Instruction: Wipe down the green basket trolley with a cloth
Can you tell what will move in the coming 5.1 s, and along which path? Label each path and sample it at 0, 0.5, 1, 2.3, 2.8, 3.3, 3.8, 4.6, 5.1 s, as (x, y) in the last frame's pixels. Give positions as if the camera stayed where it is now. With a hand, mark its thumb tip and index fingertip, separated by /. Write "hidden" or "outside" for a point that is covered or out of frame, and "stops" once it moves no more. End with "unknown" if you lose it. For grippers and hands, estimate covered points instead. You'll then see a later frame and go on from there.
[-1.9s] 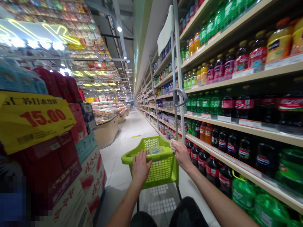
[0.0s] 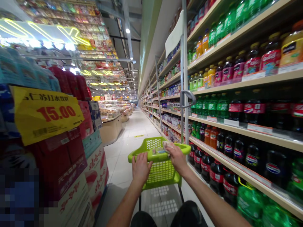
small whitish cloth: (166, 146) (162, 147) (159, 148) (152, 152) (147, 152) hidden hidden hidden hidden
left hand: (150, 161)/(148, 153) (151, 161)/(148, 153) (149, 161)/(148, 153) (148, 157)/(152, 149) (142, 156)/(147, 150) (133, 156)/(138, 150) (130, 158)/(134, 151) (156, 155)/(161, 150) (159, 154)/(164, 151)
right hand: (170, 154)/(164, 150) (167, 155)/(160, 150) (163, 155)/(157, 151) (172, 158)/(167, 146) (171, 159)/(166, 148) (172, 159)/(166, 149) (171, 160)/(166, 151) (169, 161)/(164, 149) (169, 162)/(164, 149)

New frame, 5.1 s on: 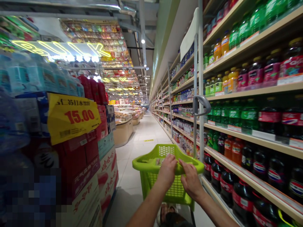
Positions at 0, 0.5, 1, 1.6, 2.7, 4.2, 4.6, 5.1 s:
small whitish cloth: hidden hidden (182, 160) (183, 163) (170, 161) (173, 156) (163, 159) (176, 154)
left hand: (172, 165)/(178, 163) (174, 161)/(176, 162) (184, 165)/(182, 152) (159, 164)/(159, 158) (168, 166)/(164, 158) (157, 168)/(154, 161) (155, 165)/(152, 163) (158, 165)/(154, 163)
right hand: (183, 176)/(178, 159) (184, 175)/(179, 159) (186, 172)/(182, 155) (182, 166)/(177, 162) (179, 168)/(172, 159) (177, 162)/(172, 154) (169, 164)/(163, 158) (180, 161)/(174, 154)

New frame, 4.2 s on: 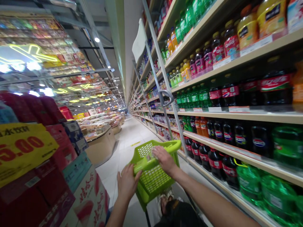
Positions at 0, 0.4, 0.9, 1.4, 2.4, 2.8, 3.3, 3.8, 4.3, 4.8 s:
green basket trolley: (152, 170) (154, 170) (153, 171) (151, 171) (151, 171) (150, 170) (145, 167) (144, 167) (143, 165) (145, 168)
small whitish cloth: (153, 153) (144, 160) (156, 150) (158, 146) (160, 143) (144, 155) (154, 145) (154, 143) (152, 146) (159, 150)
right hand: (158, 157)/(152, 152) (151, 162)/(144, 158) (161, 155)/(154, 151) (161, 151)/(155, 146) (161, 150)/(157, 147) (148, 161)/(142, 159) (157, 150)/(153, 148) (155, 149)/(151, 147) (154, 150)/(149, 148) (166, 154)/(159, 152)

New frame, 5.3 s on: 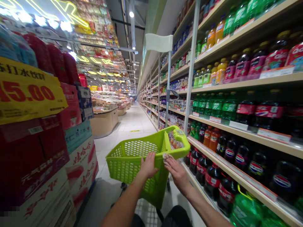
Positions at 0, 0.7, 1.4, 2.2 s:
small whitish cloth: (166, 158) (171, 159) (167, 181) (171, 152)
left hand: (156, 170)/(155, 152) (153, 172)/(154, 154) (147, 175)/(147, 157) (153, 176)/(152, 159)
right hand: (170, 171)/(163, 167) (177, 170)/(170, 165) (173, 185)/(165, 183) (173, 153)/(169, 148)

